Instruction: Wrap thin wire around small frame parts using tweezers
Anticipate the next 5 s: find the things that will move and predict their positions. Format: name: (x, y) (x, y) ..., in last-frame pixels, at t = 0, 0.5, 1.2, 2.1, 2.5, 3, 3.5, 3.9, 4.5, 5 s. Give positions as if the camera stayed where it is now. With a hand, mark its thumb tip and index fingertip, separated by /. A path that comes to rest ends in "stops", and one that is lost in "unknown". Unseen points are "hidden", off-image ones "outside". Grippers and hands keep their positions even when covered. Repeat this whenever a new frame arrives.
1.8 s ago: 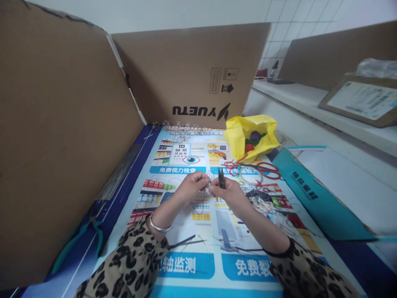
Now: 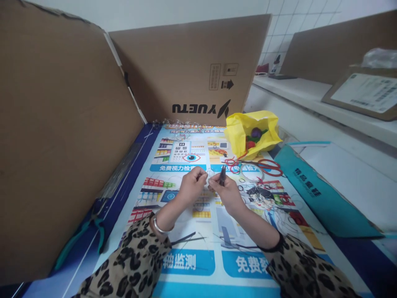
small dark pliers with yellow handles: (222, 179) (221, 180) (223, 174) (211, 191) (213, 189) (213, 188) stops
left hand: (205, 175)/(205, 179) (205, 175)/(204, 180) (203, 170)/(202, 175) (200, 169)/(200, 171) (203, 170)/(205, 171) (205, 172)/(205, 172) (205, 174)/(206, 173) (204, 172)/(201, 174) (205, 173)/(204, 174) (205, 173)/(204, 174)
right hand: (210, 181)/(212, 184) (209, 180)/(210, 184) (215, 175)/(213, 180) (208, 184)/(206, 197) (208, 184)/(209, 196) stops

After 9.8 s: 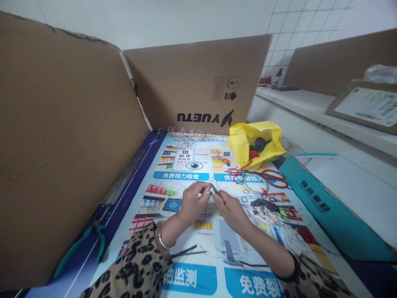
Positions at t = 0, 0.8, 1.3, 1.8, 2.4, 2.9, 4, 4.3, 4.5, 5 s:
small dark pliers with yellow handles: (217, 193) (217, 193) (217, 194) (217, 195) (215, 198) (214, 201) (218, 184) (217, 188) (213, 191) (211, 192)
small silver wire frame with thin wrapping wire: (213, 184) (213, 184) (213, 185) (213, 184) (212, 185) (211, 187) (208, 185) (205, 186) (204, 187) (207, 188)
left hand: (208, 190)/(212, 188) (207, 190)/(211, 189) (207, 189)/(211, 189) (206, 188)/(209, 190) (203, 189)/(206, 193) (203, 190)/(206, 195) (202, 187)/(204, 189) (196, 185)/(197, 186) (195, 188)/(196, 187) (198, 192)/(201, 192)
right hand: (214, 195)/(218, 205) (214, 196)/(218, 205) (213, 196)/(217, 205) (213, 198)/(217, 205) (212, 201)/(217, 208) (211, 204)/(218, 208) (209, 187)/(210, 188) (211, 189)/(212, 191) stops

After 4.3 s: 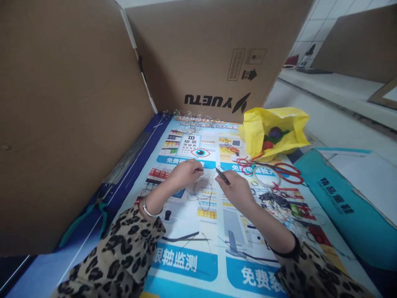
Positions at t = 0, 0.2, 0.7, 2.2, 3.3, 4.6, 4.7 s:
left hand: (201, 173)/(203, 174) (200, 176)/(202, 175) (203, 180)/(206, 180) (204, 184)/(209, 183) (212, 184)/(211, 189) (209, 178)/(209, 182) (209, 178)/(210, 183)
right hand: (218, 178)/(219, 180) (217, 180)/(217, 181) (218, 181)/(217, 181) (220, 178)/(220, 180) (223, 176)/(223, 179) (229, 178)/(228, 177) (229, 178)/(228, 177)

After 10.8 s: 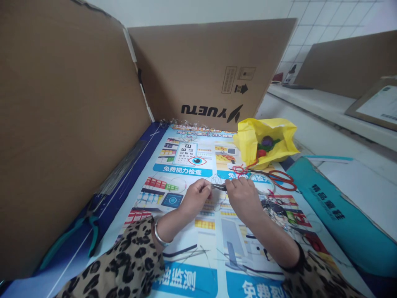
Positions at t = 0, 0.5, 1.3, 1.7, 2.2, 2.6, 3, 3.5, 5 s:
small dark pliers with yellow handles: (221, 187) (222, 187) (222, 188) (223, 188) (226, 188) (224, 187) (223, 188) (223, 188) (231, 187)
right hand: (230, 187)/(227, 184) (231, 188)/(227, 184) (229, 189)/(227, 186) (232, 189)/(230, 189) (232, 188)/(229, 184) (232, 189)/(230, 187) (231, 189)/(229, 187) (233, 190)/(230, 190) (222, 188)/(222, 191)

